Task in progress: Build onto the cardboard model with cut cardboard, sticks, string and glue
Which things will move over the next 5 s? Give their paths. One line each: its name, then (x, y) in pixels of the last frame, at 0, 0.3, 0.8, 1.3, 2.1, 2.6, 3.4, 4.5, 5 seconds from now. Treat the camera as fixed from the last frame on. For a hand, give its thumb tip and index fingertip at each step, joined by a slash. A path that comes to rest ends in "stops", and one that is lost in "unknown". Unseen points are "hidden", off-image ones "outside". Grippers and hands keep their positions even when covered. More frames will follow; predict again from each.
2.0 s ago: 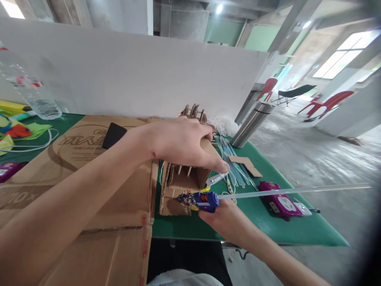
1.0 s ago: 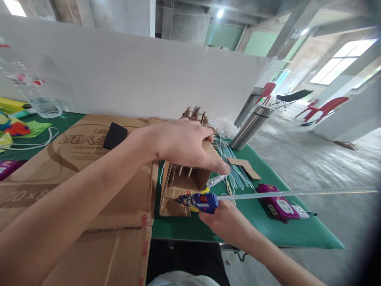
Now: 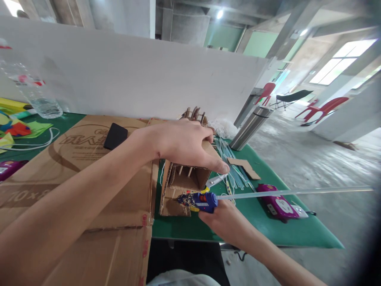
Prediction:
left hand: (223, 166)/(211, 146) (224, 167)/(211, 146) (223, 166)/(211, 147) (222, 167)/(212, 148) (225, 166)/(212, 146) (231, 169)/(212, 145) (233, 171)/(211, 145) (231, 170)/(211, 148) (221, 167)/(211, 148)
right hand: (209, 214)/(207, 224) (211, 214)/(197, 215) (209, 213)/(194, 214) (210, 214)/(205, 222) (202, 214)/(194, 216) (196, 213)/(194, 213) (216, 216)/(200, 218) (214, 218)/(204, 225) (212, 218)/(205, 226)

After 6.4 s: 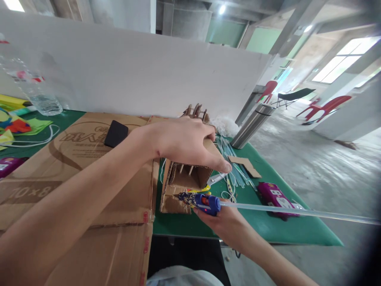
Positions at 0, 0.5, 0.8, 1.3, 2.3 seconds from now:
blue hot glue gun: (204, 203) (205, 204) (204, 206) (207, 214) (232, 215)
cardboard box model with string: (187, 172) (187, 173) (187, 172) (187, 173) (181, 161)
left hand: (234, 168)/(213, 144) (238, 171)/(212, 144) (238, 171)/(213, 144) (235, 171)/(213, 143) (209, 171)/(200, 135)
right hand: (196, 206)/(195, 207) (195, 207)/(194, 205) (193, 209)/(192, 208) (197, 216)/(195, 215) (216, 220)/(215, 230)

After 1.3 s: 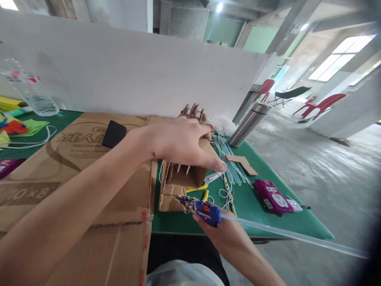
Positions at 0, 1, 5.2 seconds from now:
blue hot glue gun: (205, 211) (228, 212) (206, 194)
cardboard box model with string: (184, 172) (174, 161) (168, 160)
left hand: (229, 169)/(209, 142) (205, 169)/(196, 135) (132, 200)/(126, 170)
right hand: (195, 214)/(193, 213) (213, 217)/(212, 227) (194, 203)/(197, 206)

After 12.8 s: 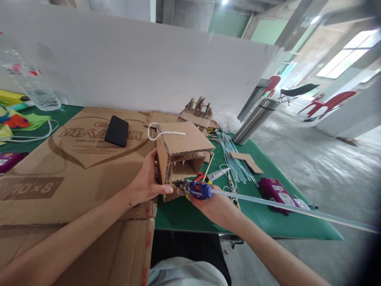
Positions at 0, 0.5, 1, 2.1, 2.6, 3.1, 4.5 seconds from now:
blue hot glue gun: (198, 190) (199, 189) (205, 190) (218, 193) (211, 192) (211, 197) (203, 187)
cardboard box model with string: (182, 157) (182, 156) (174, 156) (190, 160) (175, 156) (185, 172) (184, 154)
left hand: (175, 189)/(164, 146) (175, 187)/(165, 145) (166, 172)/(169, 149) (170, 171)/(169, 164) (160, 173)/(159, 168) (164, 194)/(165, 199) (174, 171)/(179, 167)
right hand: (190, 197)/(187, 196) (189, 194)/(187, 193) (191, 196)/(195, 198) (203, 199)/(207, 203) (200, 200)/(204, 205) (195, 202)/(197, 205) (189, 193)/(194, 199)

